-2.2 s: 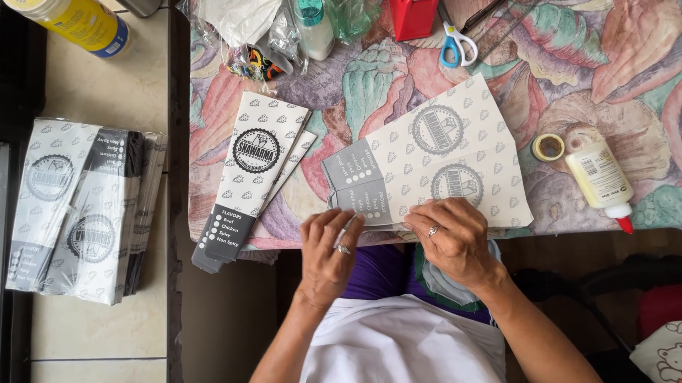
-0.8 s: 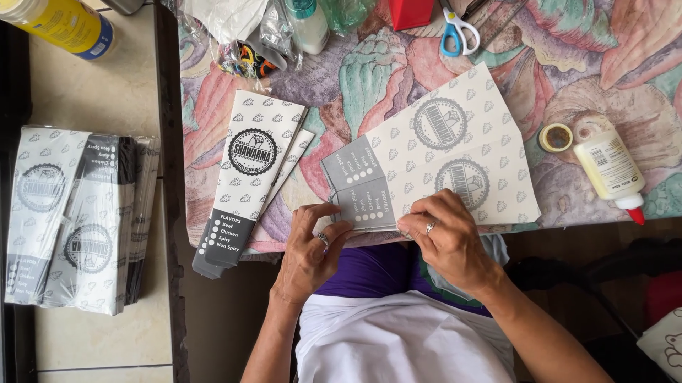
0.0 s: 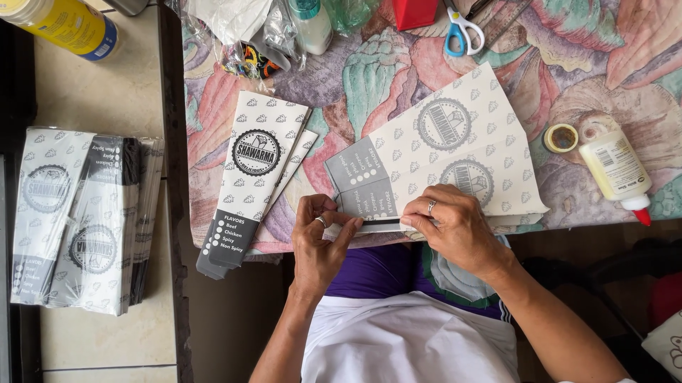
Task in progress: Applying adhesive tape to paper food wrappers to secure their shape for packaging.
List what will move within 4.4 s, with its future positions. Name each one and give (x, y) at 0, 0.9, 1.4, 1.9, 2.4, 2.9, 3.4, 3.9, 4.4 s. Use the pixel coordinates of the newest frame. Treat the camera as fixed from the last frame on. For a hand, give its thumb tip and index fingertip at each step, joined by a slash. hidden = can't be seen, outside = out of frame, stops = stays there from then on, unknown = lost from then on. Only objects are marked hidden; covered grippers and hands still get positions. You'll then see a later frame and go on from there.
left hand: (360, 217)/(351, 224) (359, 215)/(348, 223) (361, 227)/(382, 225) (371, 249)/(399, 222) (397, 245)/(415, 220) (405, 265)/(436, 217) (404, 256)/(448, 218) (379, 239)/(451, 218) (376, 236)/(452, 217)
right hand: (402, 212)/(404, 217) (407, 211)/(407, 216) (407, 212)/(410, 217) (442, 214)/(445, 217) (436, 214)/(448, 214) (466, 215)/(472, 217) (463, 214)/(475, 214) (487, 215)/(494, 218) (482, 213)/(493, 216)

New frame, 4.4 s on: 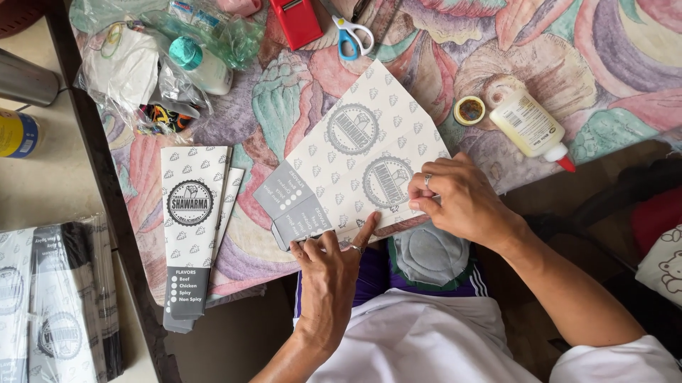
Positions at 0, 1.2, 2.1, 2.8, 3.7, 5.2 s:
small roll of adhesive tape: (469, 110) (469, 110) (388, 216) (419, 204) (349, 230) hidden
left hand: (316, 252)/(377, 215) (313, 253)/(375, 216) (323, 249)/(376, 216) (325, 248)/(375, 214) (340, 247)/(327, 228) (281, 246)/(268, 237)
right hand: (413, 201)/(420, 202) (469, 133)/(477, 124) (394, 229)/(389, 215) (416, 219)/(412, 202) (337, 251)/(332, 222) (359, 234)/(355, 231)

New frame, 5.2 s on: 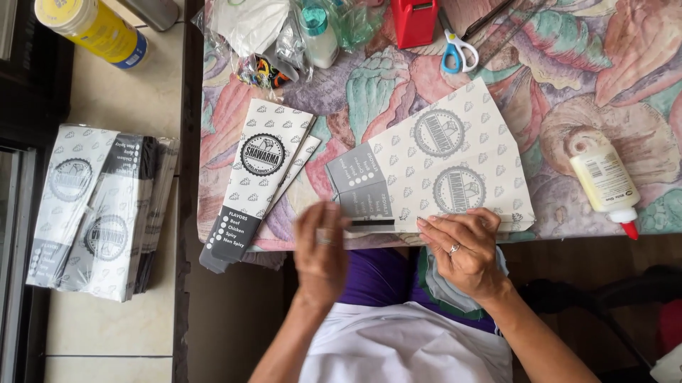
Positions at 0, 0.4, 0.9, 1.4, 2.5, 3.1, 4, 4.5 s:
shawarma paper wrapper: (434, 167) (432, 166) (433, 168) (434, 168) (440, 160) (427, 161) (432, 184) (431, 184)
left hand: (343, 220)/(338, 206) (338, 217)/(334, 205) (354, 223)/(359, 224) (353, 224)/(355, 234) (402, 241)/(396, 227) (403, 234)/(390, 201) (403, 231)/(391, 204) (364, 203)/(370, 199)
right hand: (422, 230)/(419, 227) (420, 229)/(418, 225) (421, 230)/(418, 222) (417, 222)/(417, 220) (411, 195)/(416, 204) (416, 137)/(423, 143) (414, 198)/(411, 198) (410, 203)/(409, 203)

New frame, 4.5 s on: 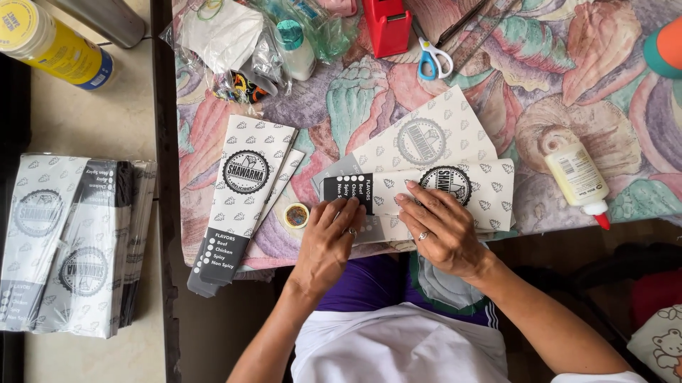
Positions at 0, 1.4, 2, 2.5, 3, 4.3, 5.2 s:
small roll of adhesive tape: (295, 215) (295, 215) (295, 215) (295, 215) (295, 215) (377, 183) (413, 177)
left hand: (355, 216)/(361, 211) (360, 212)/(363, 218) (366, 213)/(369, 222) (381, 219)/(390, 219) (390, 240)/(394, 209) (403, 238)/(425, 216) (390, 245)/(427, 215)
right hand: (400, 213)/(399, 214) (475, 222)/(472, 222) (474, 222)/(470, 222) (467, 225)/(461, 222) (482, 224)/(445, 219) (373, 185)/(366, 179) (436, 181)/(425, 171)

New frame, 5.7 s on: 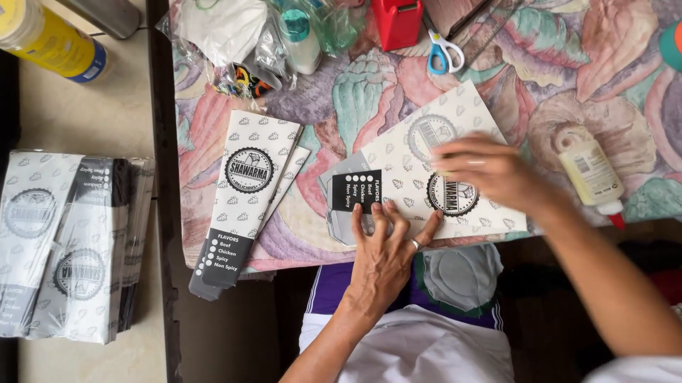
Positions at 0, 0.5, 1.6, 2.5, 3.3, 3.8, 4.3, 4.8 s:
shawarma paper wrapper: (428, 199) (430, 207) (428, 202) (432, 202) (247, 192) (252, 191) (257, 194) (257, 194)
small roll of adhesive tape: (443, 170) (364, 182) (457, 167) (532, 159) (534, 156) (540, 153) stops
shawarma paper wrapper: (423, 144) (423, 144) (423, 144) (423, 144) (423, 144) (423, 144) (434, 169) (435, 169)
left hand: (398, 243)/(437, 215) (399, 241)/(439, 213) (406, 252)/(441, 215) (414, 228)/(442, 207) (251, 214)/(219, 215) (263, 227)/(226, 204) (390, 236)/(389, 219) (408, 239)/(397, 222)
right hand: (447, 175)/(439, 170) (363, 189)/(358, 182) (455, 181)/(451, 160) (533, 175)/(528, 159) (529, 167)/(539, 152) (483, 223)/(483, 208) (451, 232)/(449, 227) (450, 228)/(450, 228)

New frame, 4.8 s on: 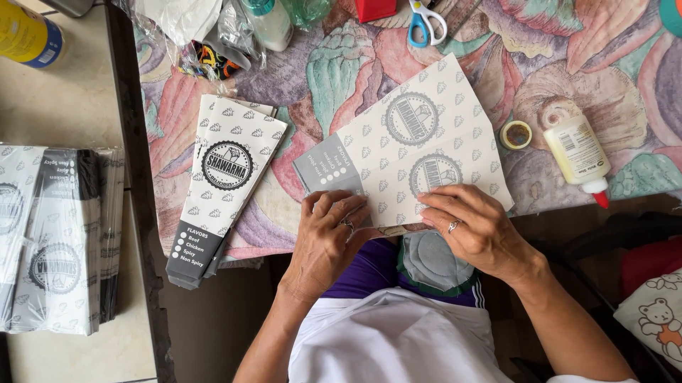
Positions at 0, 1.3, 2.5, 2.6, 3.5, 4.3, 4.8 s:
left hand: (380, 227)/(369, 210) (378, 223)/(369, 213) (373, 226)/(365, 214) (374, 225)/(365, 213) (372, 221)/(367, 215) (353, 214)/(361, 216) (328, 226)/(328, 227)
right hand: (423, 215)/(423, 215) (425, 214)/(430, 217) (420, 206)/(417, 208) (419, 205)/(417, 208) (414, 208)/(417, 209) (377, 217)/(375, 219) (379, 217)/(376, 221)

